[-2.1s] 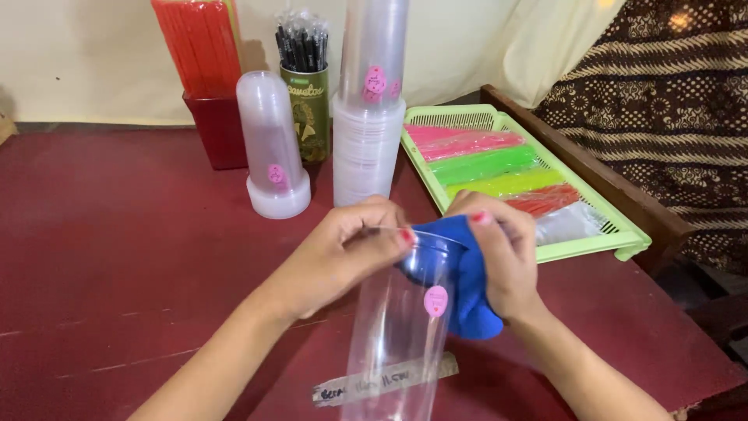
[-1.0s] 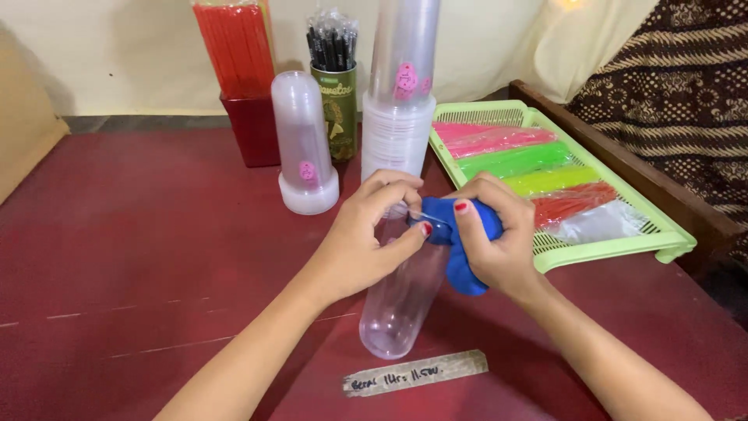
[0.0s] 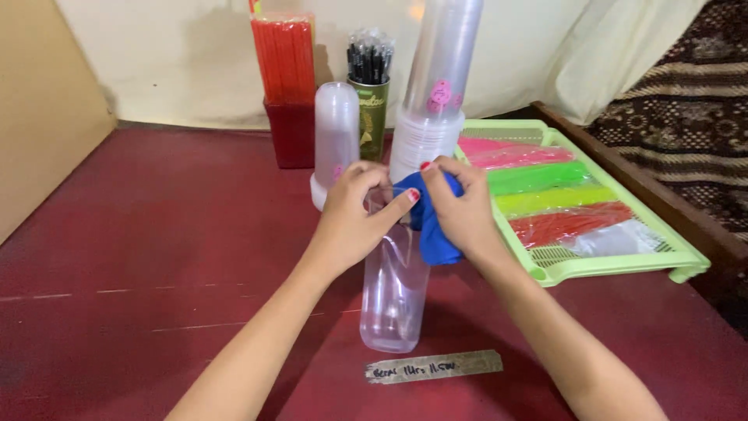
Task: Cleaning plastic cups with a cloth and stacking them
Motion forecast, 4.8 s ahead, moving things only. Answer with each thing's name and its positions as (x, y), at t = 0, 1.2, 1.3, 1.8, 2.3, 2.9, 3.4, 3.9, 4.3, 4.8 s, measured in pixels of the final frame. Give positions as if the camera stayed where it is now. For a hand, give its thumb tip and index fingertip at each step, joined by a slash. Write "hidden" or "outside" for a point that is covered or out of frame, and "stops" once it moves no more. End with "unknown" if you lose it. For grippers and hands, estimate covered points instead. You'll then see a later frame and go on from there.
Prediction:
clear plastic cup: (394, 275) (365, 264) (358, 258) (357, 260) (372, 261) (357, 209) (401, 209) (427, 208) (428, 222) (496, 185)
blue cloth: (430, 216) (435, 220) (425, 238) (463, 241) (470, 239) (479, 233) stops
short stack of plastic cups: (337, 138) (337, 138) (337, 138) (337, 138) (337, 138) (337, 138) (337, 138) (337, 138) (341, 144) (356, 219)
left hand: (414, 197)/(386, 206) (340, 186)/(353, 196) (331, 177)/(346, 189) (338, 182)/(343, 195) (353, 195)/(341, 217) (300, 178)/(316, 214) (365, 196)/(376, 192) (327, 201)/(288, 176) (360, 187)/(297, 141) (375, 275)/(334, 227)
right hand: (427, 166)/(424, 187) (431, 180)/(428, 181) (400, 227)/(403, 210) (442, 234)/(457, 204) (452, 196)/(459, 182) (385, 234)/(400, 191) (433, 181)/(431, 175) (466, 165)/(478, 149) (445, 179)/(462, 148) (579, 158)/(573, 117)

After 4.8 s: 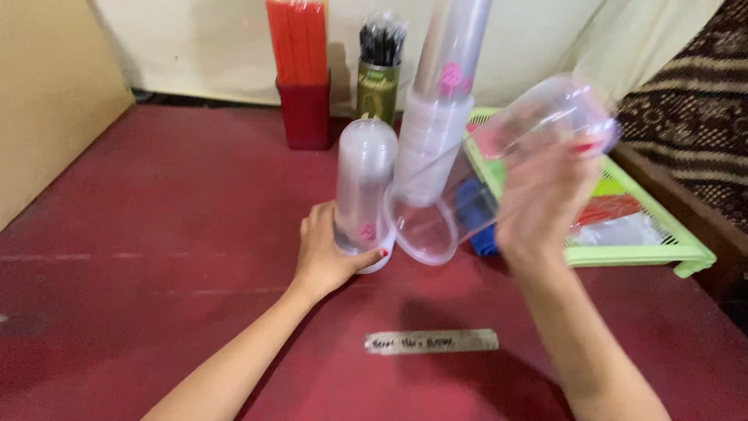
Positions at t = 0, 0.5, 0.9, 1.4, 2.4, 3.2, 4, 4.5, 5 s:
clear plastic cup: (503, 167) (395, 101) (379, 175) (376, 187) (378, 190) (385, 186) (384, 181) (366, 167) (350, 148)
short stack of plastic cups: (365, 196) (369, 207) (369, 218) (367, 218) (374, 217) (381, 201) (381, 189) (364, 183) (350, 156)
left hand: (380, 256)/(343, 208) (386, 268)/(341, 192) (374, 264)/(319, 172) (378, 275)/(343, 182) (385, 280)/(356, 196) (406, 153)/(394, 115) (391, 156)/(384, 119) (357, 146)/(354, 108) (338, 161)/(329, 130)
right hand: (585, 140)/(582, 101) (392, 48)/(431, 1) (358, 124)/(412, 97) (359, 144)/(411, 115) (360, 153)/(405, 123) (363, 156)/(411, 123) (363, 169)/(409, 136) (347, 150)/(389, 110) (331, 130)/(375, 91)

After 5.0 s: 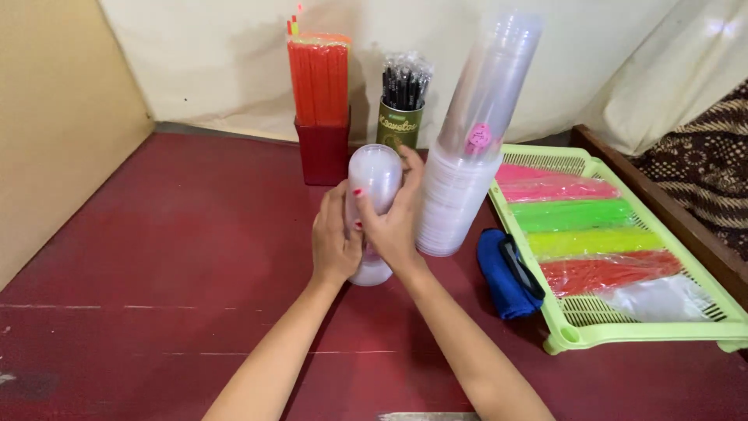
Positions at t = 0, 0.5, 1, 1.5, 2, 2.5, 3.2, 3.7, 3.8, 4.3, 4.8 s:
clear plastic cup: (373, 205) (371, 204) (378, 204) (370, 183) (372, 169) (371, 171) hidden hidden hidden hidden hidden
short stack of plastic cups: (373, 219) (371, 216) (377, 212) (369, 194) (371, 180) (370, 181) (376, 184) stops
tall stack of plastic cups: (473, 140) (473, 140) (473, 140) (473, 140) (473, 140) (473, 140) (473, 140) (482, 143) (480, 141) (509, 157) (514, 161)
clear plastic cup: hidden hidden hidden hidden hidden hidden (487, 92) (487, 92) (487, 92) (536, 120) (542, 126)
left hand: (359, 220)/(351, 181) (347, 220)/(347, 205) (350, 214)/(353, 193) (352, 208)/(338, 195) (371, 241)/(344, 188) (371, 242)/(341, 186) (449, 211)/(426, 159) (505, 160)/(451, 113) (506, 166)/(447, 105) (510, 192)/(470, 134) (521, 204)/(467, 120)
right hand: (354, 188)/(402, 148) (361, 291)/(399, 215) (384, 268)/(400, 251) (376, 274)/(377, 255) (376, 282)/(379, 236) (374, 283)/(371, 263) (489, 180)/(535, 134) (514, 164)/(522, 137) (516, 165)/(512, 138) (480, 175)/(535, 131) (477, 179)/(520, 159)

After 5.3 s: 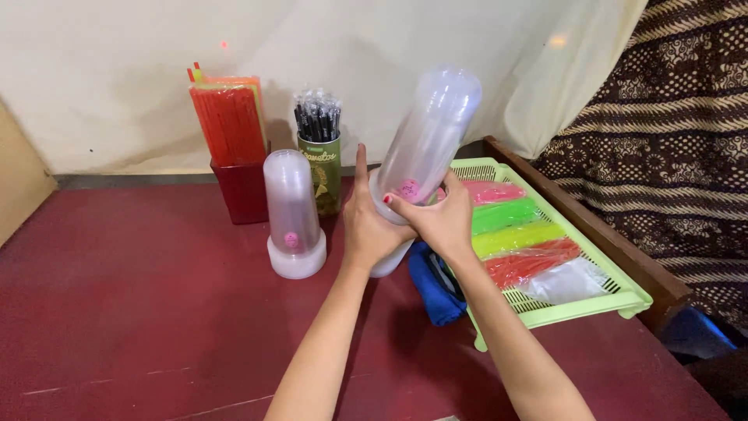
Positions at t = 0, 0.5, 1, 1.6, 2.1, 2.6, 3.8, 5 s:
blue cloth: (436, 284) (436, 284) (436, 284) (436, 284) (436, 284) (436, 284) (436, 284) (371, 322)
tall stack of plastic cups: (415, 178) (416, 179) (421, 182) (442, 189) (423, 184) (386, 175) stops
clear plastic cup: (429, 143) (431, 142) (464, 117) (623, 71) (624, 113) (465, 125) (342, 286) (312, 276)
left hand: (424, 222)/(357, 147) (426, 224)/(368, 144) (430, 232)/(378, 154) (450, 241)/(403, 156) (441, 228)/(384, 160) (408, 225)/(348, 166) (270, 301)/(309, 292) (237, 285)/(274, 275)
right hand: (383, 199)/(417, 180) (390, 201)/(419, 178) (415, 188)/(436, 158) (502, 140)/(531, 98) (461, 182)/(552, 100) (401, 242)/(446, 147) (342, 362)/(355, 287) (402, 324)/(379, 303)

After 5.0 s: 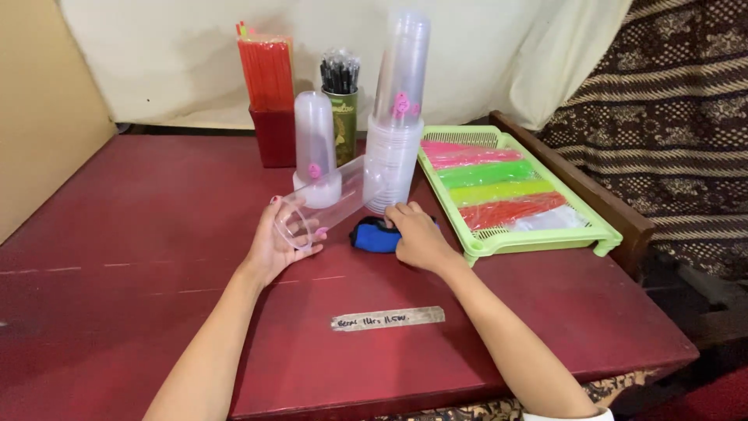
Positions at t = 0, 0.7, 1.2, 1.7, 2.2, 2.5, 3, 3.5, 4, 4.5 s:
blue cloth: (380, 236) (373, 237) (355, 250) (387, 235) (335, 235) (407, 203) (371, 209) (336, 263) (409, 200) (332, 263)
clear plastic cup: (333, 201) (319, 192) (328, 207) (326, 211) (358, 223) (358, 236) (356, 233) (367, 228) (363, 232) (367, 226)
left hand: (276, 196)/(303, 199) (274, 198)/(296, 206) (308, 233)/(282, 219) (312, 241)/(283, 226) (352, 277)/(311, 237) (362, 278)/(323, 235) (330, 243)/(325, 241) (301, 245)/(355, 260) (318, 233)/(364, 276) (302, 233)/(353, 257)
right hand: (406, 241)/(388, 225) (383, 248)/(381, 231) (367, 264)/(366, 249) (400, 246)/(399, 231) (347, 255)/(354, 240) (412, 207)/(419, 199) (389, 230)/(396, 227) (355, 288)/(357, 279) (415, 219)/(425, 203) (356, 281)/(357, 274)

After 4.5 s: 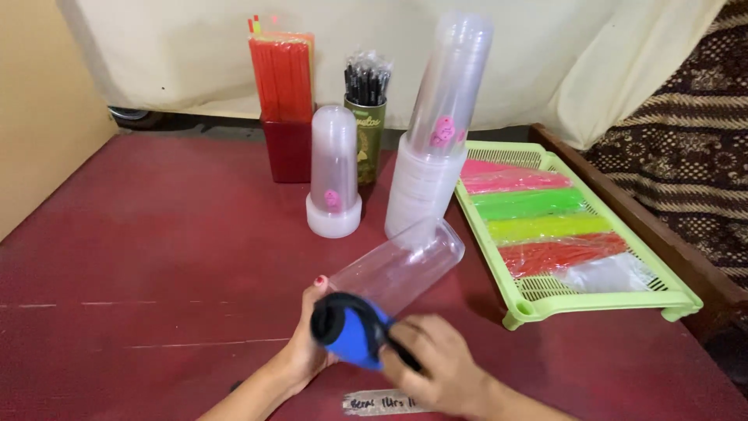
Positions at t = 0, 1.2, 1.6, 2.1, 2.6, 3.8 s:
blue cloth: (354, 331) (454, 250) (378, 307) (394, 291) (399, 282) (386, 304)
left hand: (318, 278)/(376, 307) (344, 298)/(355, 302) (322, 283)/(369, 290) (347, 306)/(352, 271) (327, 298)/(362, 281) (377, 341)/(349, 285)
right hand: (384, 356)/(385, 350) (458, 270)/(475, 253) (399, 344)/(405, 320) (422, 323)/(432, 320) (412, 308)/(415, 277) (406, 332)/(403, 292)

